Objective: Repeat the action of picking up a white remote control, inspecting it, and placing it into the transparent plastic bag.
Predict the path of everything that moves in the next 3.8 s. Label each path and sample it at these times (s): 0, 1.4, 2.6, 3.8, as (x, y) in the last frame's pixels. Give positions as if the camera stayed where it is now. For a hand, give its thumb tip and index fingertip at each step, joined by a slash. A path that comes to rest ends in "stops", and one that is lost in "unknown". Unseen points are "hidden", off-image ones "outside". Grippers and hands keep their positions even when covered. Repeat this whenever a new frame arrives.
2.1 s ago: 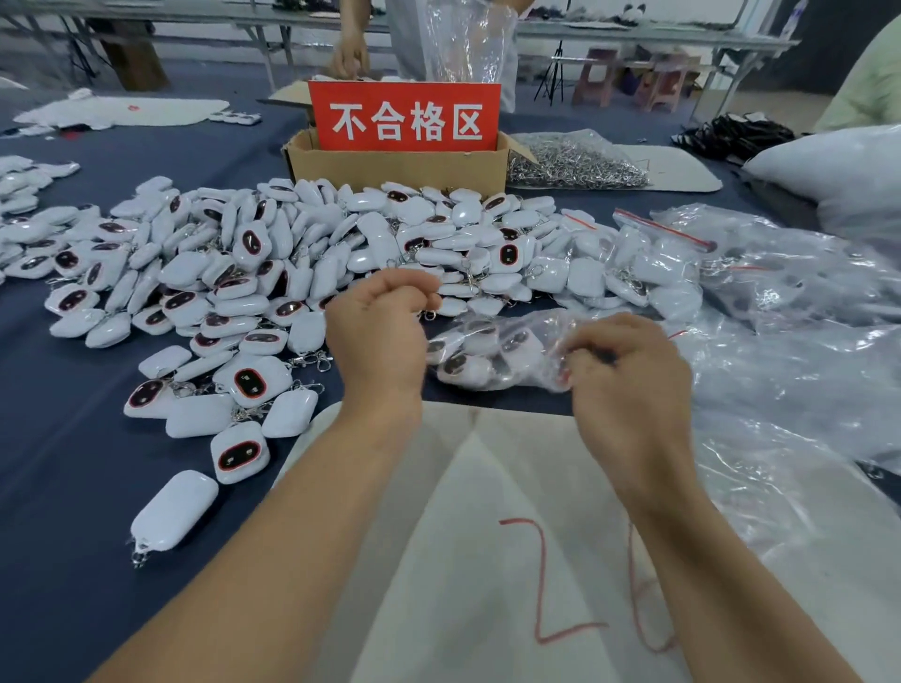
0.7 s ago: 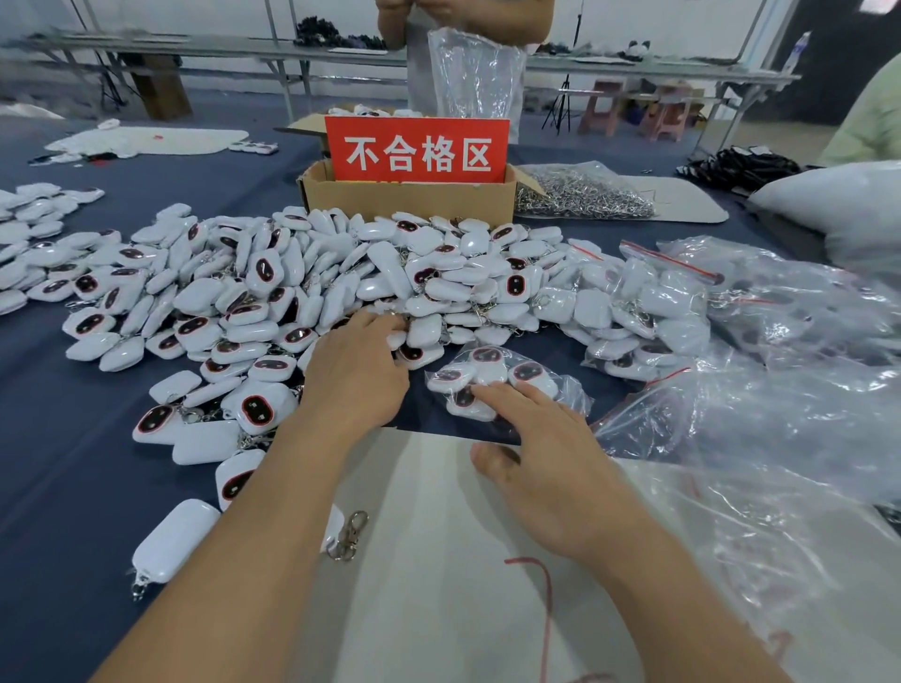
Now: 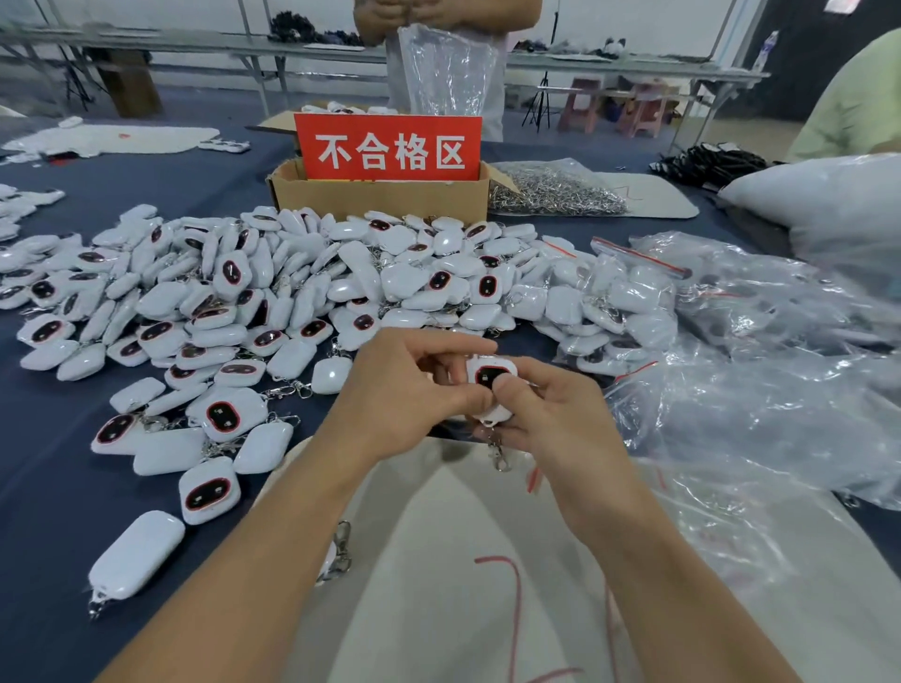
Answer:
clear zip bag of remotes: hidden (477, 384) (471, 380) (452, 375)
white keychain remote: (490, 386) (571, 368) (551, 389) hidden
left hand: (493, 396)/(498, 349) (559, 440)/(514, 408) (501, 401)/(494, 406) (542, 387)/(542, 399)
right hand: (501, 382)/(474, 368) (566, 379)/(572, 348) (544, 378)/(536, 383) (535, 420)/(521, 434)

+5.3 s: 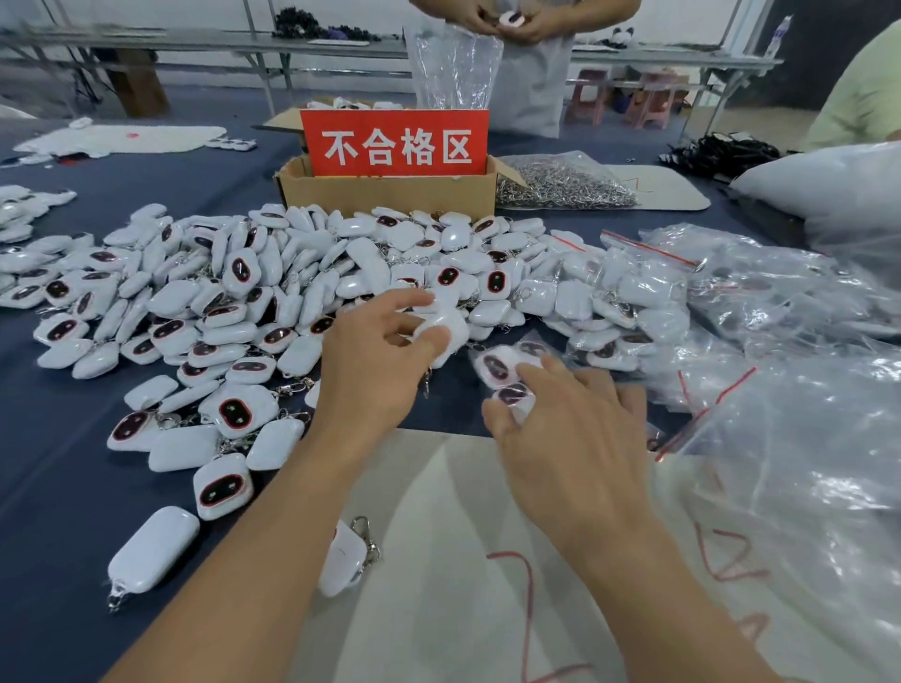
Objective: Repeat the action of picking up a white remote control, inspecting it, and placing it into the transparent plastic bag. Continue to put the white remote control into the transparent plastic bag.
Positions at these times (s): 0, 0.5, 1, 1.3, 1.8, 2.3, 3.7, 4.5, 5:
clear zip bag of remotes: (518, 372) (552, 360) (552, 360) (552, 360) (552, 360) (550, 389) (518, 396) (518, 392) (532, 395)
white keychain remote: (442, 335) (513, 363) (502, 379) (499, 376) (503, 364) (615, 345) hidden hidden hidden
left hand: (438, 329)/(440, 302) (492, 361)/(489, 346) (497, 384)/(520, 356) (502, 373)/(511, 367) (502, 364)/(517, 345) (558, 435)/(563, 424) (389, 329)/(412, 302) (513, 408)/(505, 325) (416, 369)/(423, 315)
right hand: (495, 389)/(506, 383) (509, 362)/(486, 373) (502, 383)/(476, 387) (495, 401)/(471, 397) (493, 385)/(472, 378) (620, 338)/(623, 354) (552, 407)/(582, 422) (536, 415)/(490, 359) (500, 423)/(457, 399)

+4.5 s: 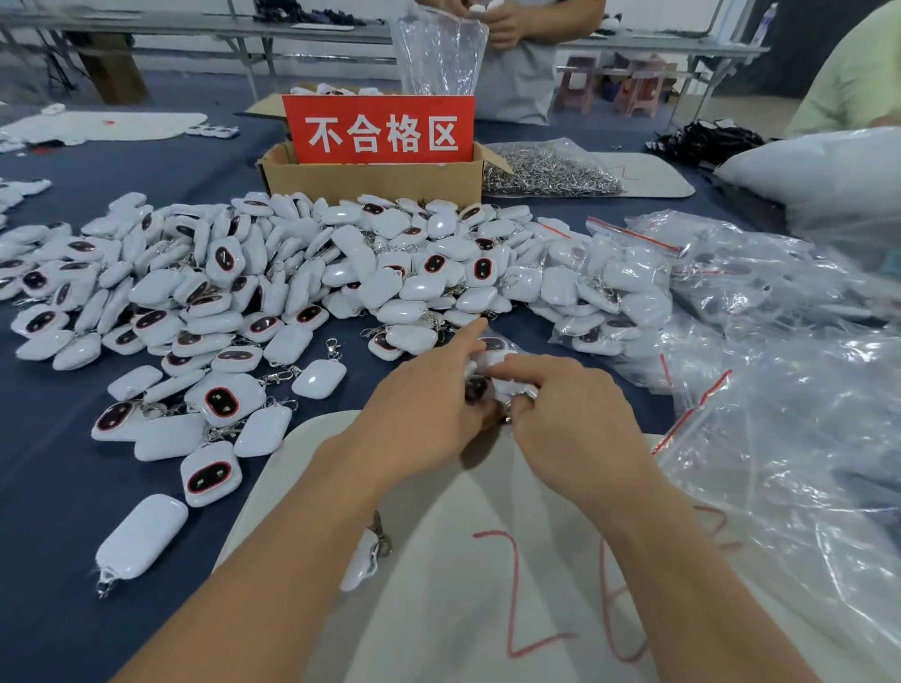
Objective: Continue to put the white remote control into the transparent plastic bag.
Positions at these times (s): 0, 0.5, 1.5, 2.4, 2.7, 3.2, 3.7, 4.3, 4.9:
clear zip bag of remotes: (500, 373) (514, 373) (499, 397) stops
white keychain remote: hidden hidden (392, 325) (493, 384) (537, 334) (514, 352) (507, 357) (509, 354) (511, 338)
left hand: (498, 392)/(490, 310) (403, 356)/(410, 302) (392, 323)/(415, 309) (472, 375)/(452, 319) (452, 332)/(475, 318) (481, 338)/(502, 322) (497, 356)/(521, 334) (496, 356)/(516, 329) (504, 345)/(512, 315)
right hand: (521, 398)/(475, 343) (486, 407)/(444, 383) (479, 392)/(448, 357) (513, 385)/(501, 373) (552, 355)/(555, 308) (520, 346)/(495, 344) (515, 357)/(485, 355) (496, 384)/(489, 354) (498, 360)/(516, 326)

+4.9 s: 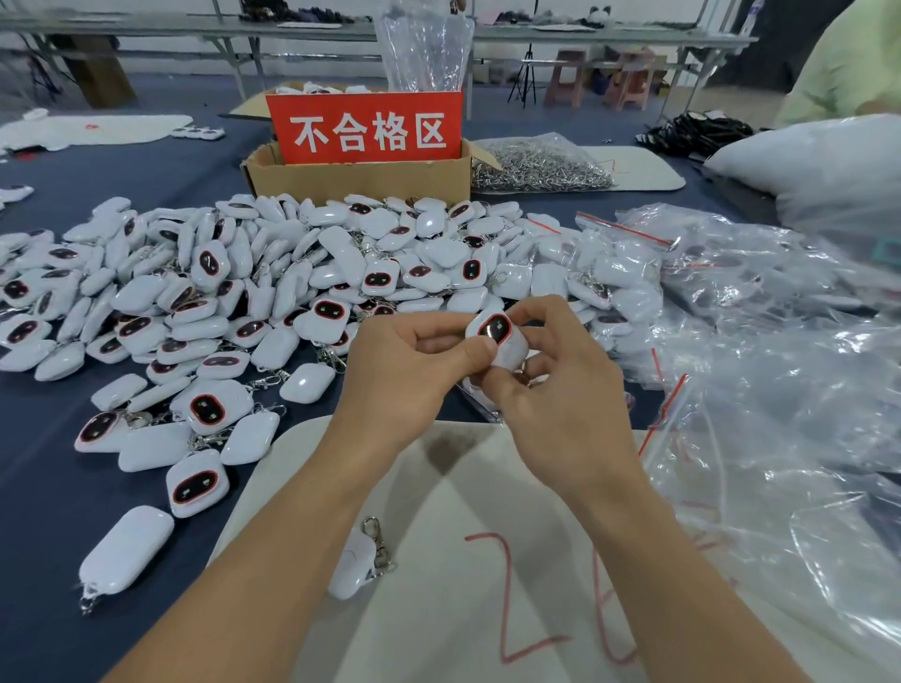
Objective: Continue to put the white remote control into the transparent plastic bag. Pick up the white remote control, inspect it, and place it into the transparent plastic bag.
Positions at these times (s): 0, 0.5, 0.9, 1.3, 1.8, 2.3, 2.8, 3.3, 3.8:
white keychain remote: (498, 339) (497, 335) (501, 348) (496, 351) (488, 358) (494, 356) (509, 355) (509, 358) (520, 345)
left hand: (492, 346)/(498, 315) (485, 342)/(493, 297) (483, 351)/(499, 323) (488, 353)/(506, 333) (484, 345)/(486, 349) (458, 326)/(485, 338) (492, 336)/(497, 335) (498, 354)/(496, 342) (477, 329)/(491, 349)
right hand: (486, 361)/(502, 326) (482, 357)/(489, 324) (485, 366)/(505, 333) (471, 366)/(500, 344) (465, 381)/(486, 351) (486, 375)/(476, 360) (511, 361)/(493, 338) (520, 362)/(501, 337) (522, 355)/(517, 331)

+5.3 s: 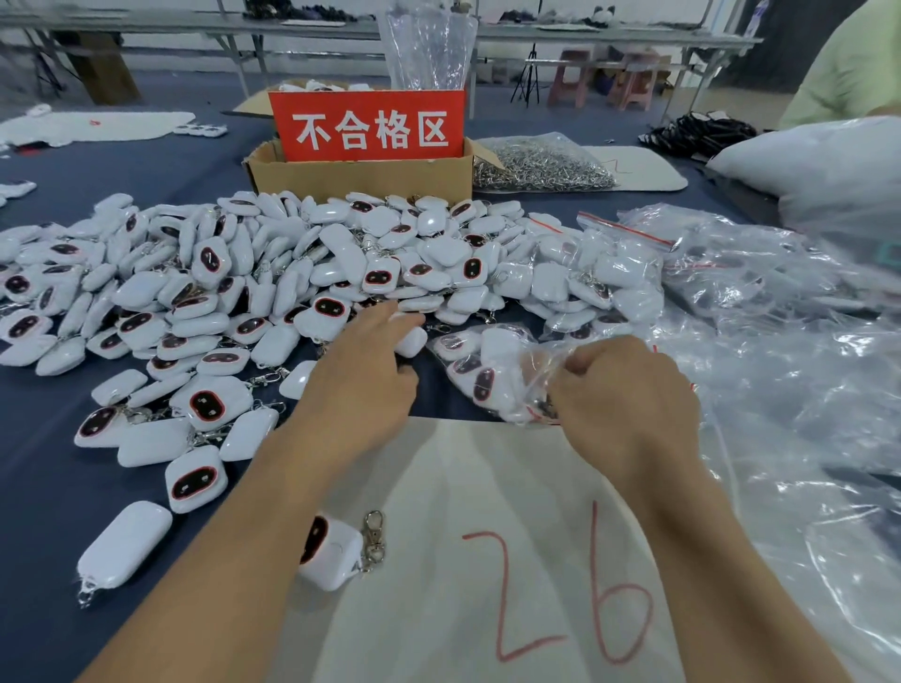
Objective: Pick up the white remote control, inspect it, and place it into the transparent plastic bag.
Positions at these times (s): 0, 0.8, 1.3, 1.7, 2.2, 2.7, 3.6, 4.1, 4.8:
clear zip bag of remotes: (500, 370) (489, 375) (504, 411) (504, 411) (504, 411) (504, 411) (504, 411) (531, 377) (493, 372)
white keychain remote: (410, 341) (413, 350) (472, 361) (492, 343) (488, 366) (492, 349) (513, 320) (589, 330) (479, 371)
left hand: (401, 366)/(418, 311) (403, 348)/(413, 343) (476, 328)/(477, 319) (480, 357)/(479, 341) (479, 372)/(484, 370) (481, 344)/(487, 357) (458, 308)/(474, 342) (561, 425)/(550, 414) (446, 309)/(460, 314)
right hand: (567, 377)/(549, 389) (521, 380)/(504, 379) (479, 357)/(470, 334) (506, 351)/(501, 322) (496, 350)/(481, 339) (499, 363)/(484, 336) (534, 322)/(501, 335) (601, 317)/(625, 350) (549, 330)/(544, 328)

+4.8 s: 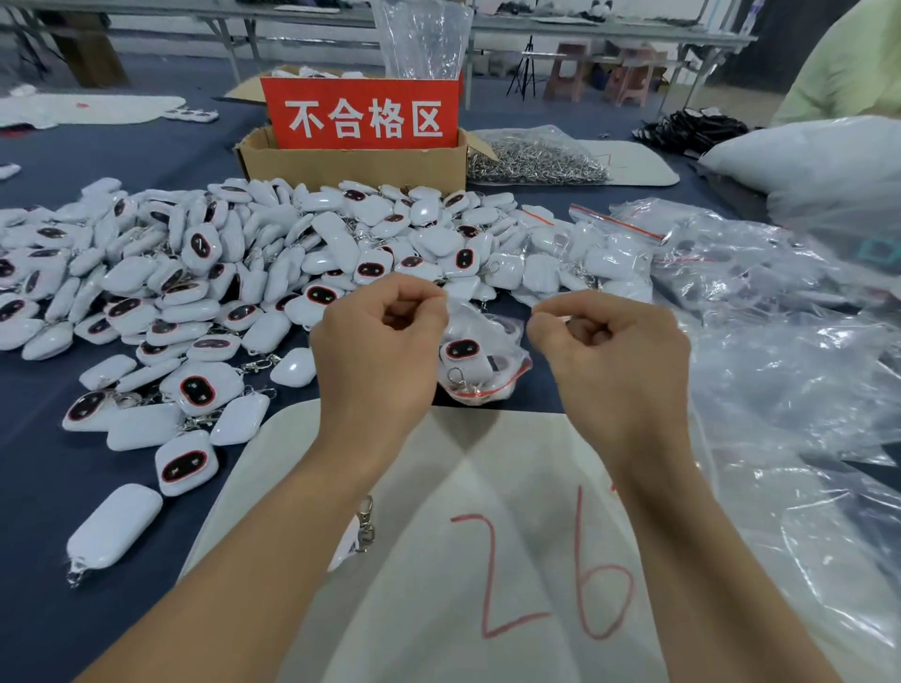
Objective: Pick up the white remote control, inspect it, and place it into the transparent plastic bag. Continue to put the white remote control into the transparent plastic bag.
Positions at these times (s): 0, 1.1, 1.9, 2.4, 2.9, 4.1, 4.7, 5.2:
clear zip bag of remotes: (479, 355) (407, 375) (433, 410) (433, 410) (433, 410) (433, 410) (392, 367) (444, 356)
white keychain remote: (313, 304) (322, 304) (482, 329) (483, 346) (479, 346) (497, 324) (403, 366) (466, 347)
left hand: (436, 296)/(450, 300) (327, 328)/(319, 289) (485, 339)/(491, 288) (473, 334)/(494, 307) (475, 338)/(488, 311) (402, 448)/(455, 361) (407, 339)/(424, 319) (448, 329)/(463, 302)
right hand: (537, 318)/(531, 316) (459, 373)/(445, 387) (492, 330)/(460, 324) (486, 340)/(454, 339) (473, 374)/(453, 347) (517, 304)/(504, 308) (413, 381)/(425, 357) (462, 344)/(480, 353)

